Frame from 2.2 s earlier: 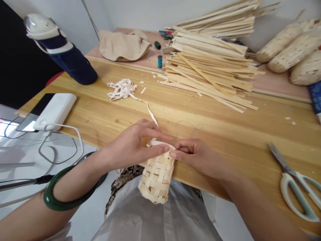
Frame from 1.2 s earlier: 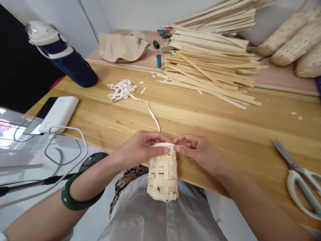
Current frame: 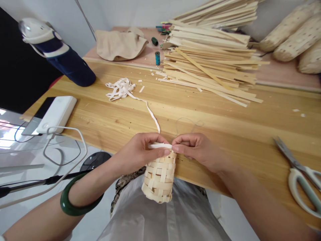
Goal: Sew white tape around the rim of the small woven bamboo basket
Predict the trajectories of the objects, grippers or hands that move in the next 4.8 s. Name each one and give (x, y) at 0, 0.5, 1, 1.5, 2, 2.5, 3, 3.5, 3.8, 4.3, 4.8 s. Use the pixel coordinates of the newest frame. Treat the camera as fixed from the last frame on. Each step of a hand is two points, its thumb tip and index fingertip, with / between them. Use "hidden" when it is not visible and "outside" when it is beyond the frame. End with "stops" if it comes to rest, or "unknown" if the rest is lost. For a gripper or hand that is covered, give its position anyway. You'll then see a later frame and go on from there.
small woven bamboo basket: (159, 174) (167, 180) (168, 180) (169, 181) (170, 182) (172, 175) (174, 175) (174, 175) (173, 174) (174, 177) (174, 177)
left hand: (174, 152)/(170, 152) (168, 148)/(168, 148) (166, 145)/(161, 152) (167, 149)/(171, 147) (176, 152)/(172, 155) (173, 147)/(174, 144) (172, 145)/(173, 148) (176, 139)/(178, 142) (173, 145)/(178, 141) (174, 143)/(179, 143) (174, 143)/(176, 151)
right hand: (169, 151)/(172, 152) (175, 152)/(177, 157) (175, 152)/(177, 158) (176, 152)/(178, 159) (175, 154)/(177, 158) (177, 149)/(178, 154) (176, 148)/(176, 153) (178, 149)/(179, 153) (178, 148)/(180, 152) (177, 151)/(178, 154) (176, 149)/(177, 153)

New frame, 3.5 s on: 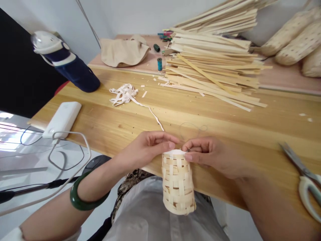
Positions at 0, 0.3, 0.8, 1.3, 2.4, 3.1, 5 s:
small woven bamboo basket: (178, 183) (177, 182) (178, 185) (178, 185) (178, 183) (178, 180) (141, 183)
long white tape: (154, 114) (154, 114) (155, 115) (156, 115) (154, 115) (154, 116) (133, 109)
left hand: (179, 146)/(181, 148) (177, 152)/(182, 148) (178, 150)/(182, 150) (178, 149)/(179, 158) (176, 155)/(175, 154) (175, 150)/(177, 156) (139, 154)/(139, 156)

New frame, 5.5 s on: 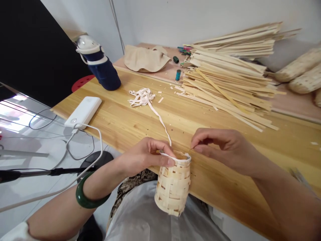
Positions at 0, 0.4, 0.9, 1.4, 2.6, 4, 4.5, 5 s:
small woven bamboo basket: (173, 185) (174, 185) (175, 188) (180, 200) (185, 200) (160, 136) (165, 143) (172, 155)
long white tape: (160, 118) (161, 120) (161, 120) (157, 123) (158, 124) (146, 107) (148, 108) (151, 112)
sewing needle with thread: (191, 149) (187, 157) hidden hidden hidden hidden hidden hidden
left hand: (178, 165)/(175, 166) (178, 165)/(177, 166) (179, 167)/(178, 168) (187, 170)/(185, 170) (193, 176)/(188, 175) (163, 129)/(163, 133) (167, 123)/(164, 128) (173, 136)/(170, 140)
right hand: (192, 149)/(192, 152) (188, 154)/(186, 158) (190, 157)/(188, 162) (194, 169)/(191, 173) (193, 170)/(193, 171) unknown

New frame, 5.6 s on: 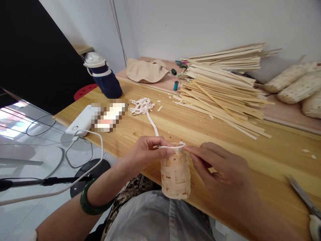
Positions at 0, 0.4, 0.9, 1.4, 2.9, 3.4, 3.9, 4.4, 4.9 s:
small woven bamboo basket: (176, 172) (173, 173) (171, 183) (174, 182) (183, 184) (187, 181) (184, 175) (185, 176) (185, 181)
left hand: (176, 151)/(175, 153) (174, 152)/(172, 155) (181, 162)/(180, 164) (181, 155)/(184, 151) (187, 157)/(187, 162) (187, 158)/(184, 162) (186, 153)/(182, 156) (184, 152)/(186, 152) (186, 155)/(182, 160)
right hand: (194, 153)/(184, 153) (195, 153)/(184, 151) (181, 159)/(181, 168) (185, 156)/(187, 165) (189, 159)/(191, 165) (191, 153)/(189, 156) (191, 150)/(189, 155) (189, 149)/(188, 156) (189, 153)/(186, 159)

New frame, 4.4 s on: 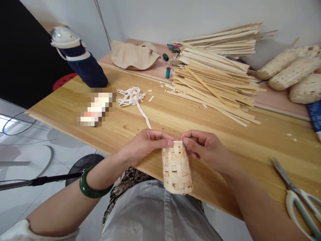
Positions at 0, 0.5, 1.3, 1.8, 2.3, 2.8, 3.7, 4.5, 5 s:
small woven bamboo basket: (177, 167) (177, 173) (173, 176) (174, 174) (175, 171) (173, 169) stops
left hand: (176, 144)/(178, 143) (178, 147)/(174, 152) (177, 148)/(177, 148) (177, 148)/(177, 153) (176, 151)/(173, 152) (171, 148)/(168, 150) (172, 151)/(168, 153) (173, 152)/(171, 155) (176, 156)/(173, 159)
right hand: (182, 140)/(181, 147) (181, 144)/(178, 150) (180, 148)/(179, 155) (182, 148)/(179, 154) (186, 143)/(180, 142) (193, 152)/(182, 149) (190, 155)/(182, 156) (194, 156)/(184, 158) (202, 160)/(187, 162)

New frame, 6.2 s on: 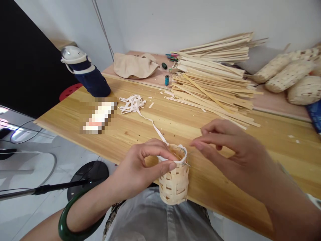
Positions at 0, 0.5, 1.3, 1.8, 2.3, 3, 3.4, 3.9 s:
small woven bamboo basket: (174, 177) (177, 183) (174, 187) (163, 187) (166, 211) outside outside outside
long white tape: (153, 125) (159, 124) (158, 124) (155, 124) (157, 128) (159, 143) stops
sewing needle with thread: (184, 161) (189, 160) (206, 111) hidden hidden (178, 205) (180, 201) (185, 198)
left hand: (179, 164)/(179, 167) (185, 172)/(189, 176) (173, 157)/(169, 162) (160, 155)/(160, 160) (169, 174)/(168, 176) (174, 213)/(176, 213) (170, 197)/(180, 210) (175, 211)/(175, 211)
right hand: (196, 146)/(192, 150) (186, 158)/(194, 164) (208, 110)/(212, 113) (254, 104)/(266, 117) (233, 112)/(240, 127) (179, 207)/(180, 218) (180, 208)/(182, 217) (186, 193)/(183, 199)

